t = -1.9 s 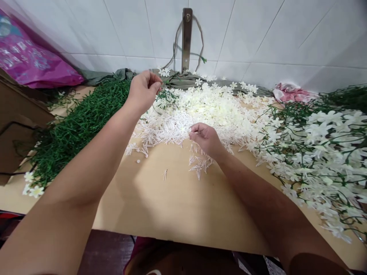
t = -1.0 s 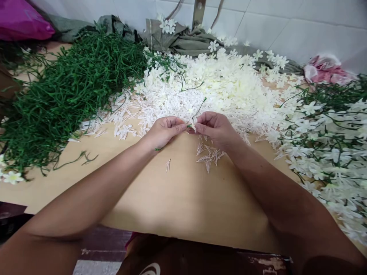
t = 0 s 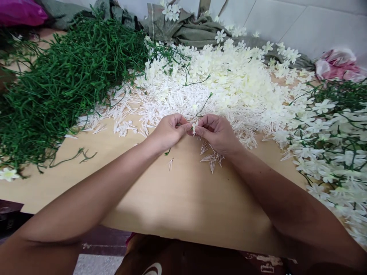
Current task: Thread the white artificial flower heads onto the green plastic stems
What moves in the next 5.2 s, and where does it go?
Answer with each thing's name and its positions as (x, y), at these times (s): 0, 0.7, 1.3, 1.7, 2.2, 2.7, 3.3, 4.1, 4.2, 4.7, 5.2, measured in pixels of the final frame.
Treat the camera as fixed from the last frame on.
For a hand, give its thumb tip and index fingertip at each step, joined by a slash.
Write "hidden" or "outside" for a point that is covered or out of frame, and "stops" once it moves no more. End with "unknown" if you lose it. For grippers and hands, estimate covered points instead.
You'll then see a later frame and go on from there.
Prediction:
green plastic stem: (169, 150) (171, 153) (166, 148) (167, 150) (161, 152) (163, 153) (167, 157) (175, 148) (178, 141) (173, 151) (176, 144)
white flower head: (194, 125) (195, 126) (197, 122) (196, 119) (197, 120) (195, 123) (194, 124) (198, 120) (194, 118) (205, 135) (203, 153)
left hand: (192, 126)/(187, 129) (192, 126)/(187, 130) (195, 118)/(191, 131) (194, 121)/(190, 131) (197, 123)/(194, 133) (196, 124)/(191, 136) (195, 128)/(190, 139) (196, 120)/(192, 131) (195, 117)/(190, 128) (204, 133)/(195, 141) (196, 123)/(195, 128)
right hand: (189, 130)/(197, 130) (189, 131)/(198, 130) (197, 125)/(201, 124) (192, 126)/(197, 124) (198, 125)/(202, 126) (195, 128)/(201, 130) (191, 129)/(200, 129) (194, 127)/(202, 123) (203, 132)/(201, 124) (220, 123)/(223, 124) (199, 108)/(198, 112)

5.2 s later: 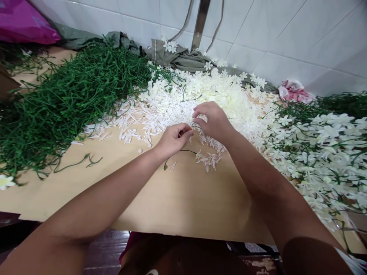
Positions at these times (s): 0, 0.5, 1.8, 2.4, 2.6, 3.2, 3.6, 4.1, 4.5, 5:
green plastic stem: (178, 151) (178, 151) (178, 151) (178, 151) (178, 151) (178, 151) (178, 151) (186, 141) (183, 129) (174, 148)
white flower head: (200, 157) (200, 157) (200, 157) (200, 157) (200, 157) (200, 157) (200, 157) (195, 159) (191, 162) (185, 165)
white flower head: hidden (191, 124) (189, 127) (187, 127) (190, 127) (189, 128) (189, 132) (193, 133) (198, 125) (191, 125)
left hand: (194, 132)/(192, 136) (190, 125)/(188, 121) (186, 123)/(185, 124) (188, 124)/(188, 124) (188, 126)/(188, 124) (186, 125)/(184, 127) (175, 150)/(178, 151) (178, 152)/(179, 157) (180, 129)/(181, 130) (187, 131)/(186, 128)
right hand: (195, 120)/(194, 123) (192, 121)/(196, 121) (195, 125)/(192, 127) (192, 128)/(191, 131) (190, 126)/(193, 126) (180, 134)/(190, 129) (187, 126)/(194, 129) (192, 124)/(196, 127) (197, 121)/(201, 125) (193, 127)/(196, 129)

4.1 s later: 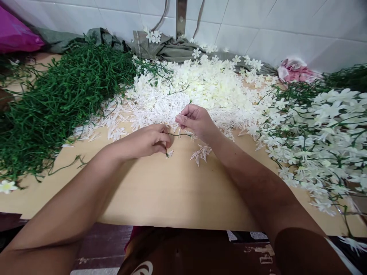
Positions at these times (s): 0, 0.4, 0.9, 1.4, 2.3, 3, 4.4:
green plastic stem: (173, 135) (166, 123) (160, 144) (160, 128) (150, 151) (150, 150) (143, 152)
white flower head: (182, 153) (178, 156) (171, 160) (139, 157) (146, 163) (145, 160) (139, 161)
white flower head: (177, 126) (178, 117) (172, 118) (171, 118) (173, 126) stops
left hand: (166, 147)/(168, 152) (163, 123)/(164, 124) (172, 125)/(171, 122) (172, 124)/(166, 126) (171, 128)/(168, 129) (171, 126)/(167, 128) (174, 128)/(171, 136)
right hand: (173, 117)/(181, 120) (174, 113)/(182, 117) (172, 120)/(179, 122) (171, 122)/(177, 124) (173, 127)/(178, 131) (170, 127)/(176, 130) (169, 129)/(177, 127)

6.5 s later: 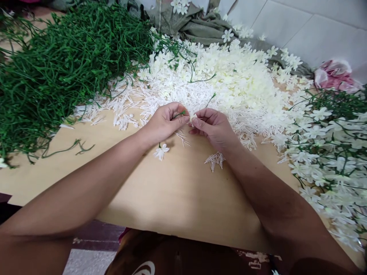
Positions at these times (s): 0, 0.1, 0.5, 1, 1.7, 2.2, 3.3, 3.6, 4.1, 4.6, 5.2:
green plastic stem: (177, 117) (177, 117) (178, 117) (178, 116) (160, 145) (159, 146) (165, 151) (167, 152) (163, 148) (161, 148) (160, 147)
white flower head: (161, 151) (163, 152) (163, 151) (162, 150) (158, 153) (158, 154) (168, 160) (171, 160) (163, 160) (159, 160) (158, 160)
left hand: (193, 119)/(187, 118) (191, 118)/(187, 119) (190, 119)/(186, 119) (194, 119)/(186, 118) (194, 116)/(182, 126) (197, 115)/(181, 128) (190, 123)/(183, 134) (193, 123)/(184, 135) (196, 117)/(185, 130) (195, 116)/(186, 129) (201, 114)/(184, 129)
right hand: (192, 120)/(195, 119) (191, 119)/(195, 119) (186, 124)/(189, 121) (183, 122)/(193, 123) (189, 120)/(200, 127) (191, 121)/(199, 127) (186, 127)/(197, 131) (186, 128)/(196, 131) (191, 121)/(195, 125) (193, 117)/(197, 129) (191, 117)/(194, 126)

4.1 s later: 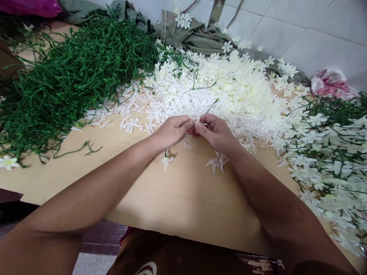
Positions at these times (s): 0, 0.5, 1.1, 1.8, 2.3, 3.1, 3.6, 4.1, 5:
green plastic stem: (167, 150) (165, 150) (165, 149) (164, 151) (170, 150) (186, 122) (190, 116) (164, 92) (174, 146)
green plastic stem: (210, 107) (210, 107) (210, 107) (210, 107) (210, 107) (210, 107) (197, 133) hidden hidden
left hand: (198, 121)/(188, 133) (198, 121)/(189, 133) (203, 119)/(187, 133) (205, 124)/(186, 137) (203, 118)/(194, 132) (195, 119)/(197, 122) (200, 119)/(197, 113) (159, 81)/(159, 79) (201, 125)/(195, 138)
right hand: (194, 125)/(197, 128) (195, 121)/(199, 132) (194, 121)/(196, 130) (187, 133)/(193, 136) (198, 122)/(208, 131) (210, 119)/(210, 118) (209, 133)/(200, 137) (165, 176)/(164, 155) (223, 82)/(232, 72)

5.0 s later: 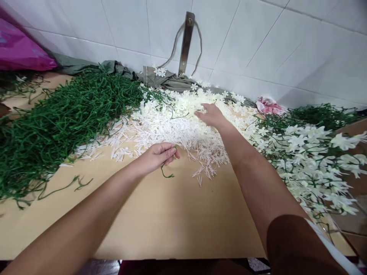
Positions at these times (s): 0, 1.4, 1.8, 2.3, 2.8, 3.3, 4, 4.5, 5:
green plastic stem: (162, 167) (157, 167) (158, 167) (159, 166) (164, 171) (170, 155) (173, 163) (174, 161) (171, 158)
left hand: (181, 148)/(179, 158) (175, 145)/(175, 151) (174, 145)/(175, 150) (174, 146)/(176, 151) (180, 152)/(181, 156) (174, 152)/(175, 147) (191, 158)/(184, 156) (190, 157)/(184, 154) (182, 153)/(179, 152)
right hand: (195, 111)/(201, 104) (203, 153)/(199, 155) (195, 177)/(194, 173) (183, 170)/(184, 167) (192, 152)/(189, 153) (200, 151)/(198, 153) (191, 155)/(193, 154) (189, 157)/(191, 156) (190, 157)/(193, 160)

